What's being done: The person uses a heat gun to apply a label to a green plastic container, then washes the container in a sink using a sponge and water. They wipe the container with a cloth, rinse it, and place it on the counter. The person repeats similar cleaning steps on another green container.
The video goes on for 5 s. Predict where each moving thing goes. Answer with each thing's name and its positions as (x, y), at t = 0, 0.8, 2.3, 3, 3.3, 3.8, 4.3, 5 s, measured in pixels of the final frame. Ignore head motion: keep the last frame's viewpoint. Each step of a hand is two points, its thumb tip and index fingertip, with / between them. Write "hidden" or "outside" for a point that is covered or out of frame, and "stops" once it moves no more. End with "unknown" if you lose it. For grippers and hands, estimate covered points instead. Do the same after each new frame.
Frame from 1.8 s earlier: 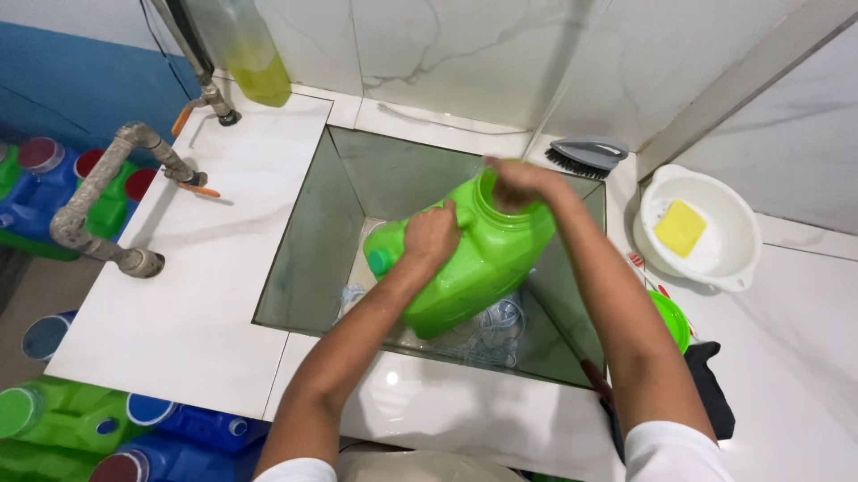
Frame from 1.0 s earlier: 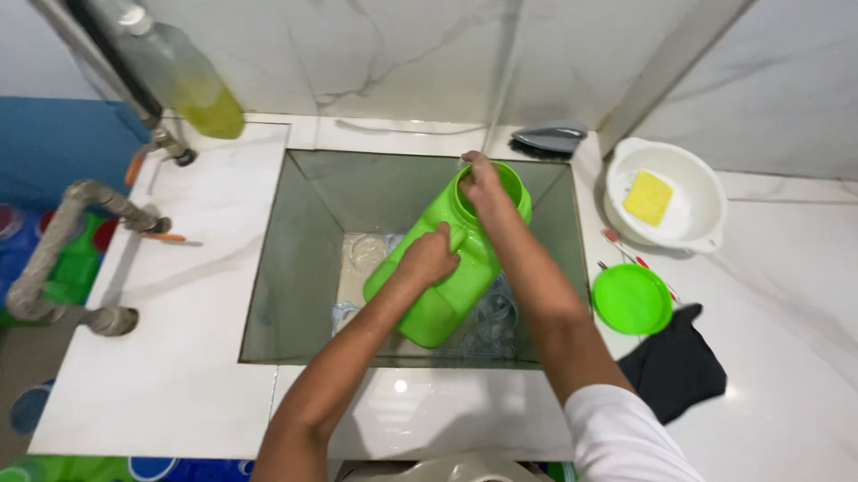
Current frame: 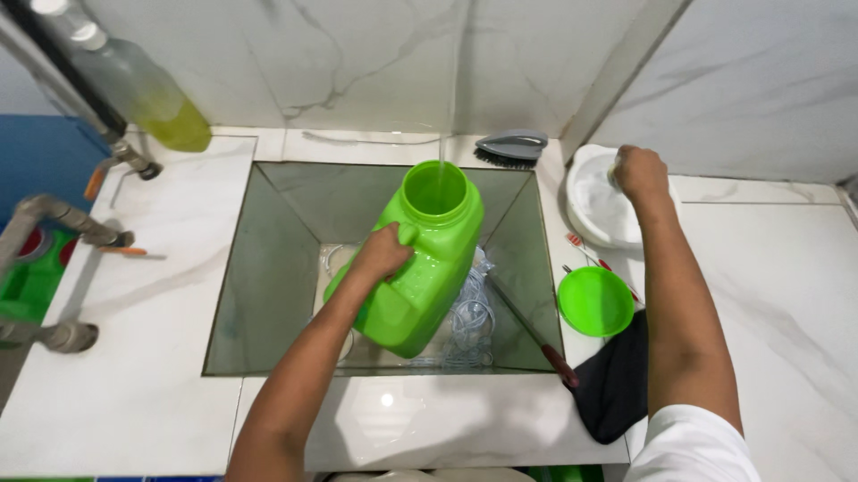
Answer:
large green plastic jug: (413, 261) (409, 269) (398, 322) (396, 338) (405, 324) (410, 354) (424, 319) (427, 313)
left hand: (405, 249)/(399, 238) (408, 255)/(398, 239) (401, 399)/(405, 397) (389, 405)/(394, 398) (405, 365)/(406, 364) (384, 469)/(382, 470) (400, 434)/(406, 424) (402, 425)/(407, 416)
right hand: (617, 164)/(616, 152) (421, 208)/(431, 200) (431, 323)/(427, 308) (407, 271)/(392, 254) (468, 300)/(452, 284) (417, 262)/(399, 247) (438, 245)/(419, 230) (434, 308)/(414, 291)

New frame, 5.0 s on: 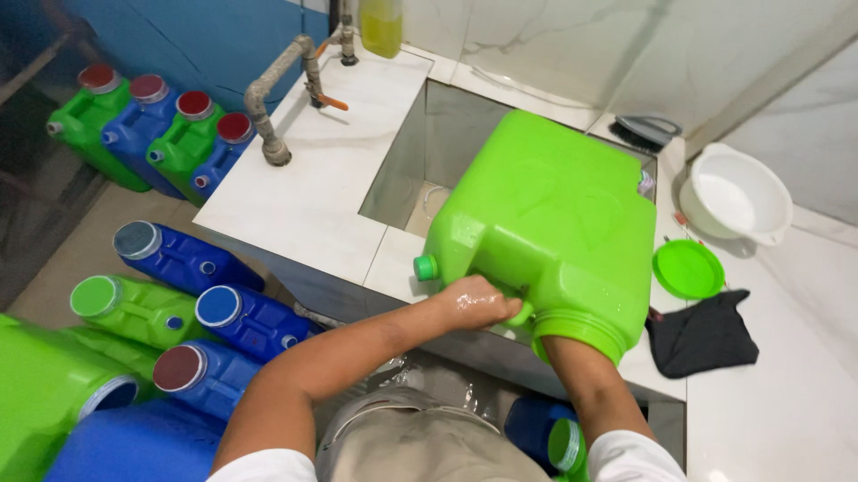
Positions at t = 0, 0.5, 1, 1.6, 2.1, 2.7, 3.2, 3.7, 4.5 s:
large green plastic jug: (550, 228) (549, 219) (546, 220) (531, 223) (527, 207) (523, 202) (518, 207) (521, 205) (529, 204)
yellow sponge: hidden hidden hidden (593, 259) (743, 185) (729, 202) stops
left hand: (496, 313)/(503, 306) (503, 298)/(511, 293) (509, 279)/(516, 272) (513, 241)/(518, 232) (521, 192)/(515, 174) (521, 193)/(511, 183) (521, 200)/(510, 188) (522, 196)/(510, 187) (534, 178)/(525, 163)
right hand: (553, 230)/(536, 215) (597, 216)/(581, 198) (591, 257)/(574, 244) (618, 270)/(614, 262) (742, 178)/(744, 176) (575, 124)/(570, 132) (581, 59)/(583, 82) (580, 132)/(566, 124) (600, 124)/(584, 129)

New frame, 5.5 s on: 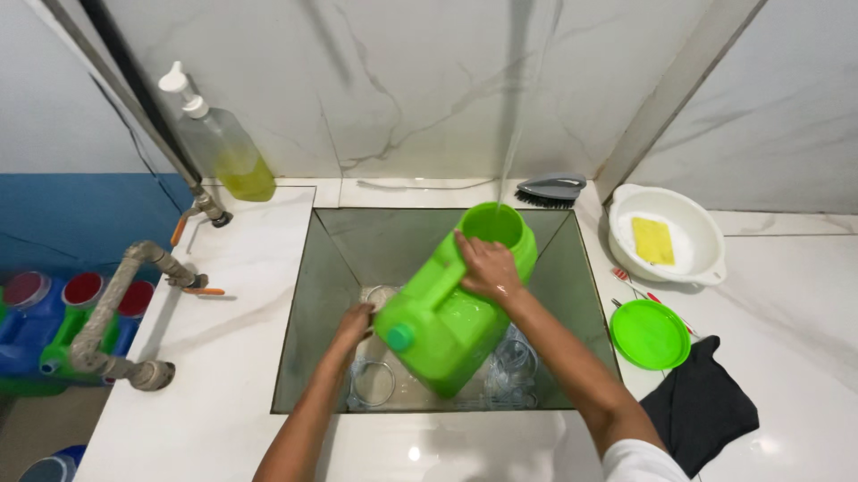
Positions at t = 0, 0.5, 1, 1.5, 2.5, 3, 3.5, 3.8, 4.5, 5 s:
large green plastic jug: (453, 305) (435, 267) (397, 270) (388, 272) (364, 253) (387, 255) (453, 195) (450, 166) (453, 295) (458, 297)
left hand: (372, 298)/(379, 300) (315, 311)/(342, 309) (247, 304)/(268, 300) (236, 307)/(258, 307) (199, 305)/(222, 305) (221, 279)/(233, 279) (479, 142)/(461, 81) (607, 123)/(573, 105) (451, 284)/(442, 255) (460, 251)/(451, 246)
right hand: (463, 268)/(456, 224) (482, 153)/(498, 128) (469, 174)/(490, 172) (467, 182)/(489, 181) (478, 168)/(487, 165) (489, 215)/(504, 193) (473, 229)/(466, 217) (468, 219)/(463, 207) (456, 269)/(452, 250) (486, 192)/(477, 202)

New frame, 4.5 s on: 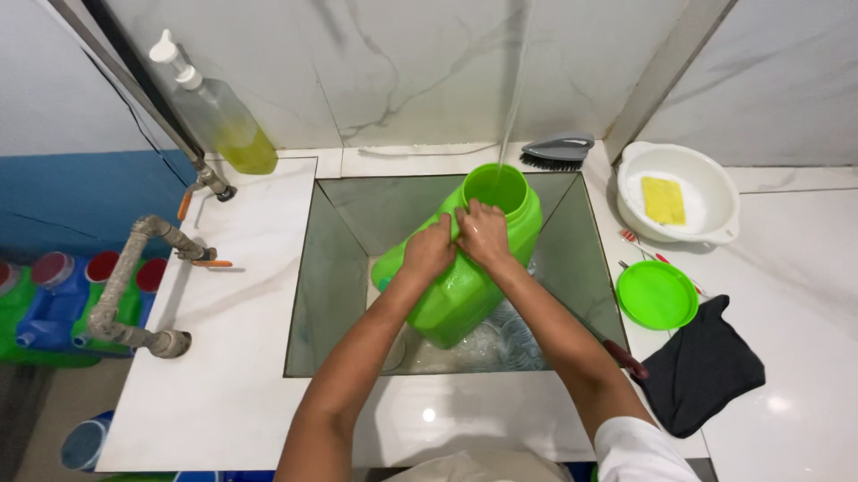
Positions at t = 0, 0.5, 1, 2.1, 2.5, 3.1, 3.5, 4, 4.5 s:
large green plastic jug: (459, 261) (463, 263) (483, 265) (481, 137) (562, 181) (543, 189) (521, 194) (549, 189) (564, 192)
orange valve lever: (213, 264) (213, 264) (213, 264) (216, 260) (194, 247) (171, 240) hidden hidden hidden
left hand: (457, 250)/(447, 222) (464, 216)/(456, 211) (490, 216)/(477, 222) (225, 235)/(216, 228) (177, 216)/(179, 208) (185, 231)/(151, 219) (200, 234)/(152, 221) stops
right hand: (462, 236)/(456, 215) (489, 154)/(480, 165) (496, 162)/(492, 170) (502, 158)/(492, 158) (468, 229)/(459, 231) (481, 236)/(473, 237) stops

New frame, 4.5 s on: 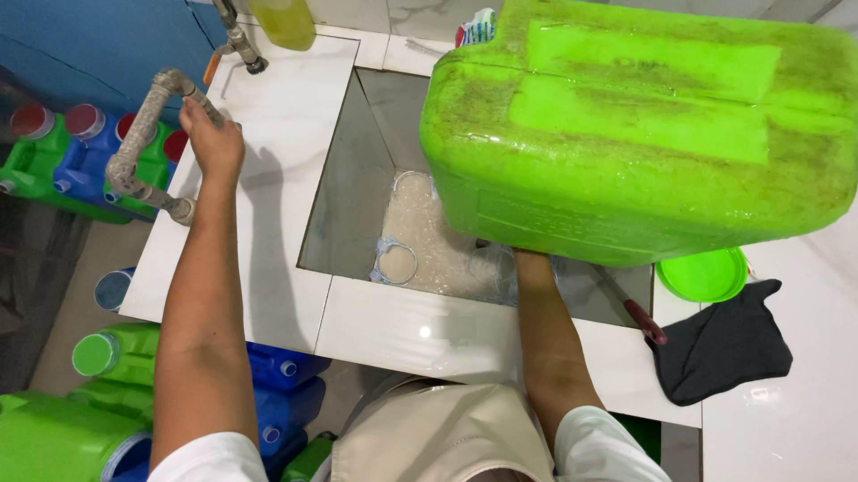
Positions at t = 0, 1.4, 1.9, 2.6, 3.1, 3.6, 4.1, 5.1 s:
large green plastic jug: (630, 131) (666, 58) (493, 187) (522, 188) (524, 190) (510, 206) (498, 86) (424, 61)
left hand: (229, 113)/(179, 83) (322, 82)/(332, 80) (394, 74)/(389, 50) (559, 140)/(556, 103) (544, 154)/(534, 119) (449, 160)/(450, 160) (353, 146)/(380, 156) (227, 122)/(264, 116)
right hand: (525, 172)/(519, 169) (579, 130)/(570, 118) (574, 140)/(577, 123) (561, 81)/(543, 90) (572, 72)/(564, 74) (523, 163)/(549, 118) outside outside

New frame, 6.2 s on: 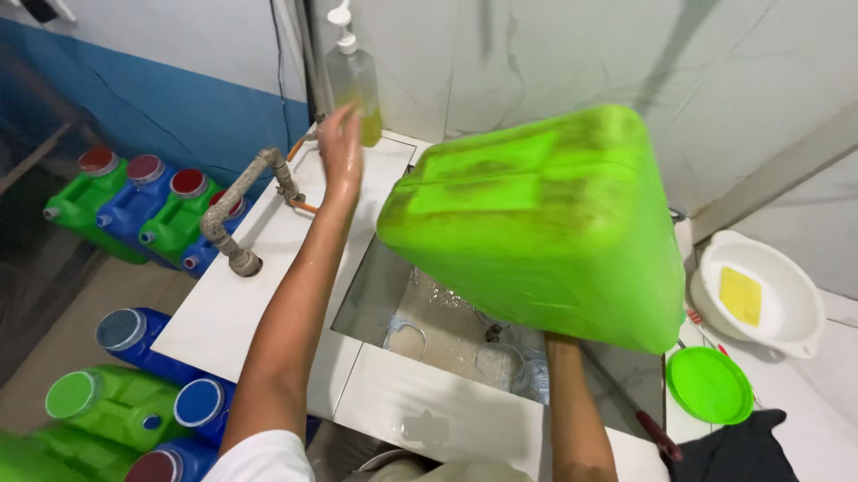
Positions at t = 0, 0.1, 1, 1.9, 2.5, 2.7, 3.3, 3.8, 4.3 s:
large green plastic jug: (543, 228) (553, 232) (683, 231) (647, 226) (696, 231) (696, 235) (600, 255) (517, 312) (461, 274)
round green lid: (708, 386) (708, 386) (708, 386) (708, 386) (708, 386) (708, 386) (708, 386) (708, 386) (627, 268)
orange valve lever: (306, 208) (303, 205) (280, 180) (310, 212) stops
left hand: (359, 114)/(350, 103) (325, 169)/(300, 168) (299, 185)/(264, 172) (405, 175)/(405, 165) (475, 177)/(475, 167) (484, 182)/(478, 170) (387, 103)/(393, 74) (516, 283)/(526, 271) (426, 249)/(442, 231)
right hand: (563, 267)/(547, 260) (552, 271)/(537, 264) (572, 271)/(562, 259) (565, 261)/(557, 243) (623, 274)/(620, 250) (619, 276)/(618, 252) (710, 317)/(729, 296) (577, 314)/(608, 287) (599, 300)/(595, 290)

